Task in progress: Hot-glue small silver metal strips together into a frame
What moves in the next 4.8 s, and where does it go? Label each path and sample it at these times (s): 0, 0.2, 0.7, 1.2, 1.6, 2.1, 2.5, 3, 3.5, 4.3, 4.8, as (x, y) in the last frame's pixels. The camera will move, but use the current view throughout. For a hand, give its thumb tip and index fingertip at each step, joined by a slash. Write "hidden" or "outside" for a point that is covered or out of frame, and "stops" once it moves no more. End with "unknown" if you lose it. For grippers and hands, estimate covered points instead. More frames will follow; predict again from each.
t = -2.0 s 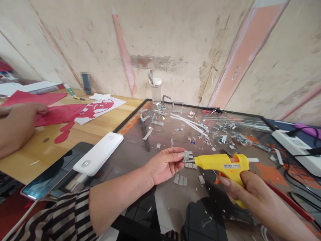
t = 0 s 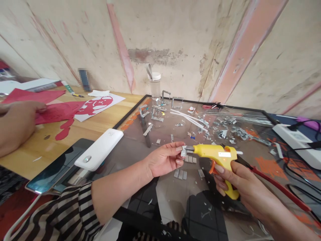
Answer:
left hand: (182, 150)/(183, 145) (181, 149)/(182, 144) (182, 150)/(183, 144) (181, 148)/(181, 143) (181, 148)/(182, 143) (184, 153)/(184, 144) (184, 151)/(185, 143) (184, 150)/(186, 143) (190, 157)/(188, 146) (190, 158)/(189, 145) (188, 154)/(186, 142)

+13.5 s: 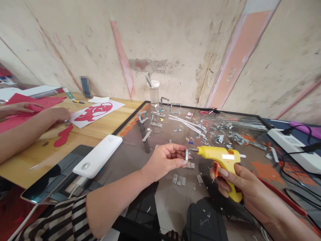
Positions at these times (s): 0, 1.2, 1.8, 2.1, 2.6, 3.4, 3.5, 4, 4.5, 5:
yellow hot glue gun: (224, 160) (252, 158) (253, 163) stops
small silver metal plate: (187, 155) (169, 171) (171, 178) stops
left hand: (187, 163)/(186, 151) (167, 176)/(171, 169) (169, 183)/(173, 176) (170, 184)/(175, 176) (171, 179)/(176, 176) (172, 181)/(175, 181) (171, 181)/(177, 177) (172, 186)/(175, 179) (173, 183)/(174, 180) (172, 190)/(177, 169)
right hand: (219, 169)/(216, 174) (250, 158)/(262, 174) (189, 186)/(188, 180) (182, 185)/(182, 179) (183, 183)/(181, 180) (183, 183)/(180, 181) (183, 184)/(180, 181) (188, 186)/(187, 181) (187, 183)/(186, 185) (194, 178)/(192, 173)

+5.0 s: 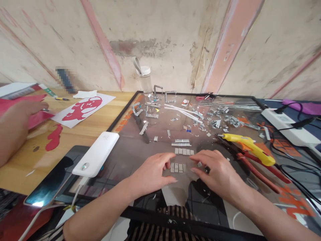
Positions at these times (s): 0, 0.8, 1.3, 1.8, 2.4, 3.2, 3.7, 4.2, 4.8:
small silver metal plate: (173, 167) (173, 167) (173, 167) (176, 161) (177, 158) (177, 158) (178, 158) (178, 160) (184, 177)
row of three joined silver plates: (181, 168) (181, 168) (181, 168) (184, 162) (185, 158) (185, 159) (185, 160) (186, 162) (193, 178)
left hand: (174, 178)/(177, 158) (178, 174)/(176, 161) (177, 171)/(177, 163) (178, 165)/(178, 159) (181, 164)/(175, 158) (178, 162)/(175, 157) (179, 164)/(176, 159) (179, 167)/(178, 159) (178, 161)/(179, 160)
right hand: (194, 165)/(191, 160) (204, 167)/(199, 163) (200, 167)/(197, 166) (207, 161)/(204, 163) (198, 162)/(194, 160) (196, 162)/(192, 161) (197, 164)/(195, 162) (201, 167)/(197, 166) (211, 156)/(208, 157)

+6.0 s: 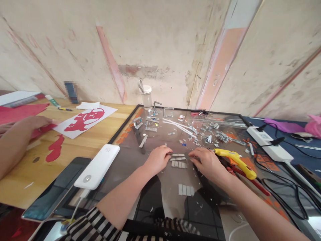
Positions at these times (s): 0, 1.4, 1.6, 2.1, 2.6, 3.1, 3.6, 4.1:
long silver metal strip: (178, 155) (180, 155) (179, 153) (177, 152) (176, 147) (172, 141) (173, 139) (178, 146)
long silver metal strip: (179, 159) (183, 160) (185, 159) (188, 158) (186, 159) (186, 145) (183, 145) (179, 150)
left hand: (169, 155)/(174, 155) (172, 154)/(173, 155) (170, 152)/(172, 155) (172, 154)/(173, 155) (171, 151)/(172, 154) (175, 148)/(171, 150) (174, 147)/(174, 141) (179, 155)/(180, 151)
right hand: (194, 158)/(189, 158) (192, 160)/(190, 160) (194, 160)/(192, 160) (196, 158)/(194, 160) (194, 161)/(192, 161) (190, 153)/(188, 150) (186, 156)/(183, 153) (180, 159)/(183, 156)

